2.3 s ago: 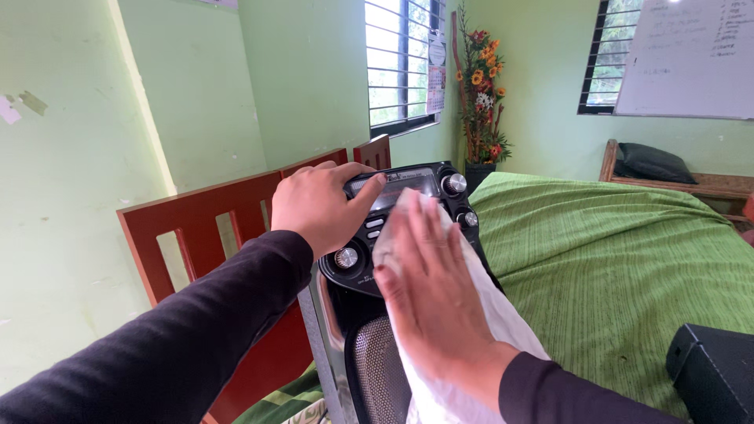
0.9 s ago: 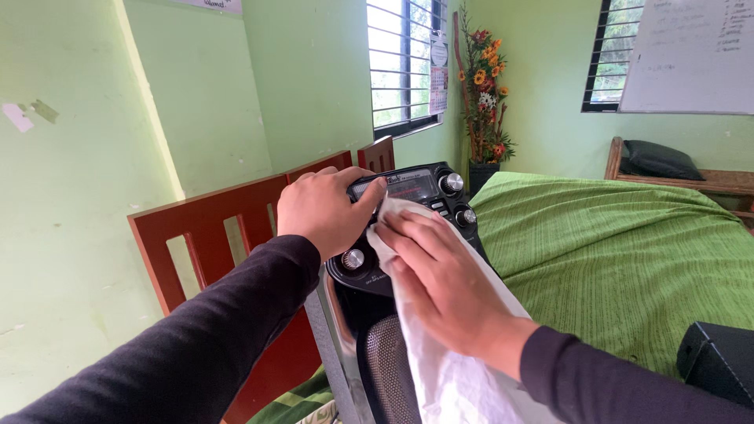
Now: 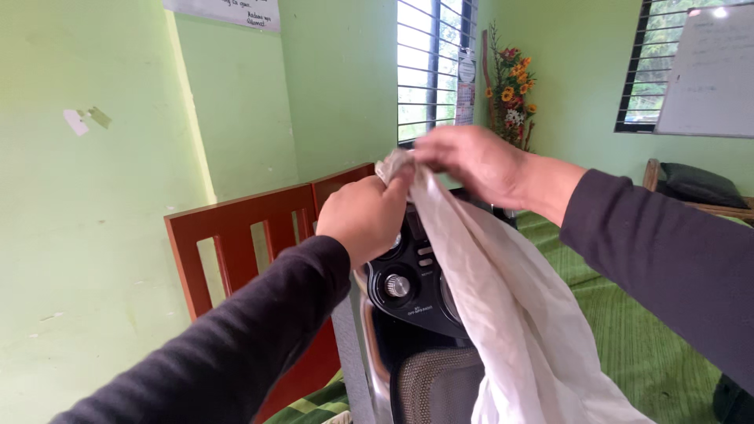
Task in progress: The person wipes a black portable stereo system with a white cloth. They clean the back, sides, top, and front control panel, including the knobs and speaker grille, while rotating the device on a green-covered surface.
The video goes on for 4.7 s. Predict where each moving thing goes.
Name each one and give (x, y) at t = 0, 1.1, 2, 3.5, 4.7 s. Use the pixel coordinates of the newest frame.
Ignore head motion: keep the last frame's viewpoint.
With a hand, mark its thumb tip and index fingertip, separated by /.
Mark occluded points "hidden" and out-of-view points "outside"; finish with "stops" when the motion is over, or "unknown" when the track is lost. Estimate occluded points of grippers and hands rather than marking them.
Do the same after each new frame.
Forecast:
black portable stereo: (424, 330) (439, 312) (446, 314) (479, 320) (494, 356)
white cloth: (512, 306) (349, 332) (356, 309) (327, 382) (371, 395)
left hand: (398, 175)/(384, 199) (335, 198)/(338, 178) (384, 265)/(349, 231) (390, 245)/(401, 269) (423, 303)/(403, 296)
right hand: (426, 137)/(399, 166) (434, 174)/(437, 180) (451, 174)/(434, 178) (580, 223)/(545, 291) (530, 306)/(544, 304)

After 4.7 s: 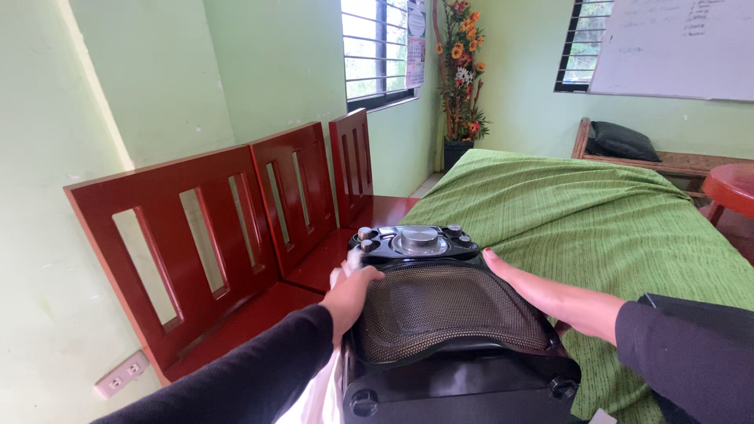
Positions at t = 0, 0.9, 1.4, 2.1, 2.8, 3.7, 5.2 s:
black portable stereo: (448, 324) (424, 323) (424, 323) (396, 310) (458, 292) (426, 277) (438, 294)
white cloth: (326, 371) (435, 392) (439, 385) (453, 369) (370, 371) (437, 349) (471, 367)
left hand: (379, 274)/(360, 268) (414, 340)/(427, 307) (374, 410)/(391, 294) (384, 420)/(382, 307) (382, 271)/(377, 272) (369, 287)/(378, 267) (409, 284)/(370, 272)
right hand: (484, 272)/(497, 269) (576, 322)/(551, 320) (494, 354)/(492, 309) (471, 375)/(471, 314) (386, 335)/(389, 282) (481, 282)/(506, 266) (513, 296)/(512, 294)

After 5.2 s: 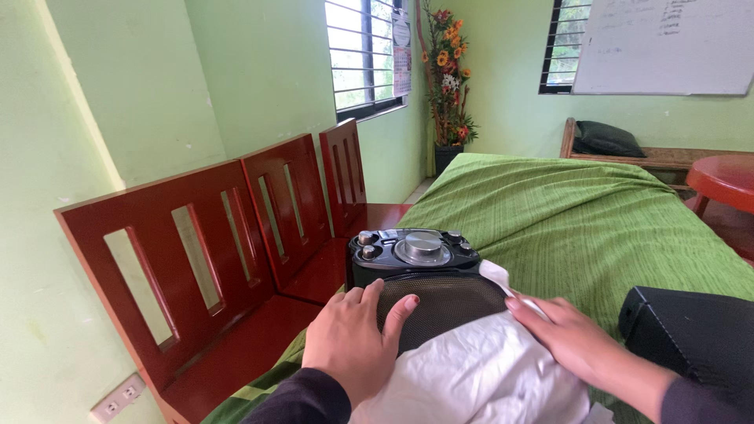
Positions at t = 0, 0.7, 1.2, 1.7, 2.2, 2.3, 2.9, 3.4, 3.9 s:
black portable stereo: (442, 309) (441, 310) (448, 317) (445, 316) (465, 371) (465, 371) (436, 337) stops
white cloth: (477, 377) (486, 375) (488, 387) (503, 386) (374, 380) (310, 416) (363, 363) (352, 407) (393, 404)
left hand: (411, 298)/(370, 285) (420, 319)/(371, 278) (417, 324)/(373, 277) (409, 322)/(374, 284) (369, 361)/(385, 276) (304, 349)/(310, 294) (364, 361)/(367, 331) (385, 378)/(369, 365) (412, 378)/(417, 379)
right hand: (516, 303)/(515, 300) (518, 294)/(516, 304) (541, 326)/(542, 335) (562, 318)/(561, 333) (421, 211)/(374, 262) (417, 233)/(395, 267) (443, 295)/(434, 275) (441, 301)/(430, 271) (443, 301)/(435, 271)

